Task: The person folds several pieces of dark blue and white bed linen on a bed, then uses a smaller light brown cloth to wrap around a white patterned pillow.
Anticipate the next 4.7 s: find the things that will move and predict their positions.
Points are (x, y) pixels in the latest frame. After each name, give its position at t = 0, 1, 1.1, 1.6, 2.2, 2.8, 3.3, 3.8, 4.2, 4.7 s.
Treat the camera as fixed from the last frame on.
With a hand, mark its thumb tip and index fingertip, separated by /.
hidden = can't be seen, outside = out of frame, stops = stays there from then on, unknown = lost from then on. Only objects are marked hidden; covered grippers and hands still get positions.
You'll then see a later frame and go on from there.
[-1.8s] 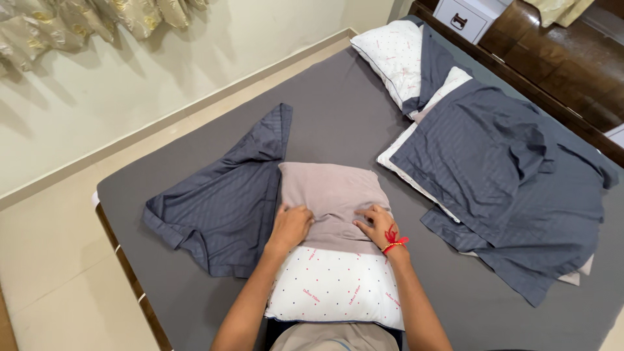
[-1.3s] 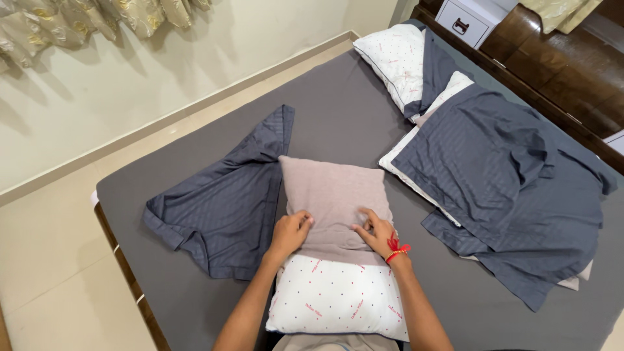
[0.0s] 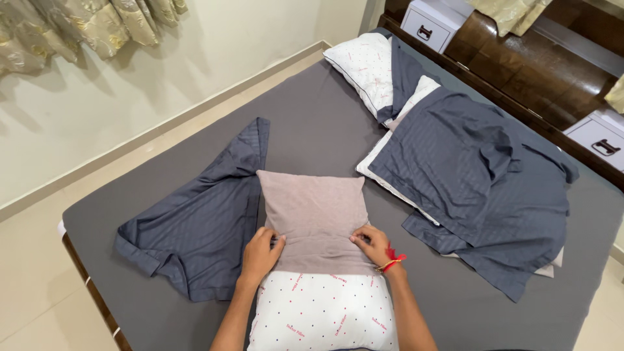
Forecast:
white dotted pillow: (324, 307) (328, 307) (329, 301) (324, 306) (328, 306) (325, 308) (336, 306) stops
left hand: (284, 237)/(277, 237) (299, 243)/(292, 240) (305, 241)/(300, 236) (304, 247)/(297, 250) (301, 249)/(295, 250) (281, 240)/(277, 246) (333, 232)/(325, 208) (343, 225)/(335, 205) (344, 228)/(335, 207) (341, 225)/(337, 220)
right hand: (353, 238)/(356, 236) (368, 246)/(369, 248) (365, 242)/(368, 239) (348, 237)/(351, 235) (339, 238)/(342, 233) (310, 252)/(313, 247) (367, 233)/(368, 222) (362, 230)/(363, 224) (371, 235)/(369, 235) (372, 233)/(372, 233)

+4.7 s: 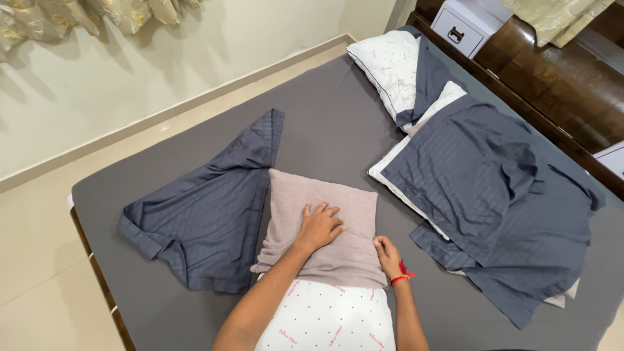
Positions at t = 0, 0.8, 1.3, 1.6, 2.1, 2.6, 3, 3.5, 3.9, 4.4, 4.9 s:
light brown pillowcase: (321, 231) (319, 227) (320, 225) (313, 223) (321, 228) (319, 228) (322, 228) (324, 232) (331, 207) stops
white dotted pillow: (330, 314) (321, 308) (324, 309) (318, 305) (320, 312) (319, 315) (324, 316) (323, 319) (328, 294) (328, 282) (329, 284)
left hand: (343, 229)/(340, 224) (313, 234)/(310, 232) (298, 235)/(295, 232) (278, 236)/(275, 232) (282, 241)/(278, 233) (299, 238)/(295, 236) (323, 240)/(319, 236) (303, 246)/(289, 234) (304, 222)/(294, 211) (286, 224)/(283, 216) (294, 234)/(293, 235)
right hand: (374, 240)/(373, 240) (352, 237)/(355, 235) (334, 235)/(338, 230) (328, 236)/(331, 231) (316, 235)/(319, 233) (334, 240)/(338, 236) (343, 246)/(347, 241) (361, 251)/(367, 245) (370, 227)/(383, 214) (373, 236)/(377, 239) (360, 239)/(363, 238)

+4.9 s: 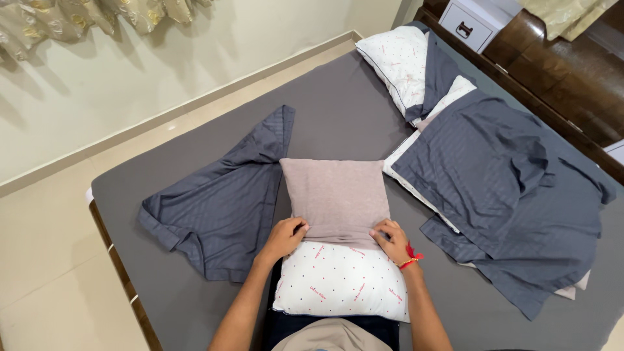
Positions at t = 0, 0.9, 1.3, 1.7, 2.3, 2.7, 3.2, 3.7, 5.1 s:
light brown pillowcase: (338, 203) (340, 201) (340, 201) (341, 211) (336, 213) (333, 213) (337, 216) (339, 218) (336, 227)
white dotted pillow: (341, 278) (338, 273) (336, 275) (340, 284) (339, 290) (341, 290) (340, 293) (337, 292) (333, 307)
left hand: (306, 229)/(305, 230) (298, 231)/(299, 218) (296, 227)/(297, 212) (289, 254)/(282, 236) (358, 234)/(353, 211) (350, 234)/(342, 213) (343, 225)/(340, 224) (311, 221)/(310, 220) (298, 237)/(299, 234)
right hand: (371, 234)/(374, 233) (324, 237)/(325, 227) (326, 234)/(323, 232) (359, 241)/(357, 231) (399, 274)/(397, 258) (393, 282)/(396, 265) (386, 253)/(378, 235) (374, 238)/(378, 232) (369, 238)/(371, 231)

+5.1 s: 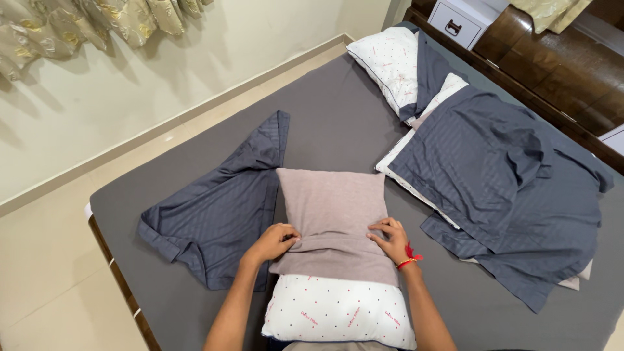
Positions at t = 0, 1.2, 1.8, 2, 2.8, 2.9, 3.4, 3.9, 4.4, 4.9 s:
light brown pillowcase: (334, 226) (334, 226) (337, 227) (334, 226) (329, 195) (330, 194) (331, 197) stops
white dotted pillow: (336, 307) (337, 308) (337, 311) (338, 305) (341, 271) (338, 260) (338, 270) (339, 272) (344, 272) (350, 274)
left hand: (298, 239)/(299, 236) (301, 231)/(298, 233) (300, 232)/(293, 233) (295, 234)/(290, 234) (297, 209)/(290, 191) (298, 209)/(292, 194) (302, 194)/(294, 202) (300, 198)/(292, 200) (329, 209)/(323, 188) (359, 221)/(354, 198)
right hand: (369, 235)/(370, 228) (363, 225)/(363, 224) (377, 237)/(378, 237) (380, 239)/(382, 235) (367, 204)/(368, 195) (341, 213)/(341, 201) (293, 244)/(299, 235) (305, 230)/(310, 217) (356, 230)/(359, 221) (375, 229)/(378, 228)

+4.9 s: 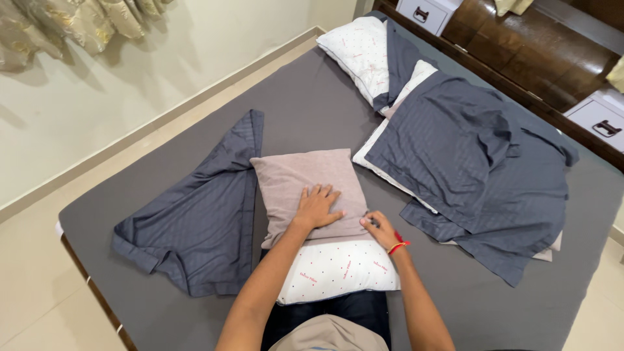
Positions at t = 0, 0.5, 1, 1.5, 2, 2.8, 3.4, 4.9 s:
light brown pillowcase: (311, 195) (312, 201) (318, 196) (318, 200) (306, 197) (316, 204) stops
white dotted pillow: (337, 268) (331, 275) (330, 269) (331, 273) (325, 269) (325, 278) (324, 284) (334, 278)
left hand: (343, 216)/(336, 193) (338, 224)/(331, 203) (300, 214)/(297, 210) (295, 218)/(289, 216) (275, 221)/(264, 218) (288, 227)/(274, 216) (292, 215)/(277, 203) (338, 217)/(333, 200)
right hand: (360, 222)/(362, 220) (362, 230)/(368, 237) (345, 216)/(349, 216) (336, 215)/(341, 217) (353, 211)/(356, 217) (335, 240)/(333, 233) (288, 279)/(288, 270) (374, 229)/(374, 231)

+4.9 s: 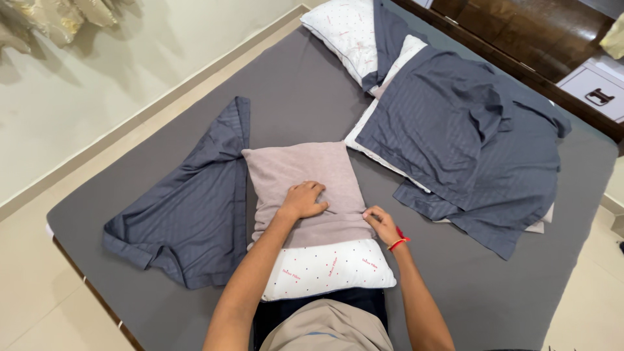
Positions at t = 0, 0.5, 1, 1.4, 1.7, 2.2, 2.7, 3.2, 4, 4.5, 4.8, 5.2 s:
light brown pillowcase: (307, 195) (305, 197) (308, 196) (306, 174) (301, 178) (299, 176) (299, 177) (303, 178) (303, 180) (303, 183) (303, 192) (307, 191)
white dotted pillow: (327, 266) (328, 270) (319, 267) (318, 245) (317, 243) (309, 243) (310, 244) (316, 248) (319, 248) (320, 252) (317, 264) (321, 263)
left hand: (328, 206)/(322, 189) (333, 207)/(329, 200) (285, 200)/(264, 186) (274, 194)/(258, 184) (261, 208)/(258, 208) (251, 219)/(251, 220) (262, 221)/(261, 216) (286, 230)/(277, 208) (262, 240)/(253, 228) (250, 243)/(247, 226) (279, 245)/(288, 237) (289, 220)/(285, 204)
right hand: (364, 216)/(364, 218) (366, 225)/(367, 231) (352, 207)/(362, 198) (348, 196)/(360, 184) (350, 198)/(360, 186) (317, 211)/(320, 211) (301, 213)/(295, 206) (295, 224)/(297, 223) (367, 221)/(374, 210) (379, 228)/(381, 212) (363, 244)/(352, 227) (348, 220)/(347, 218)

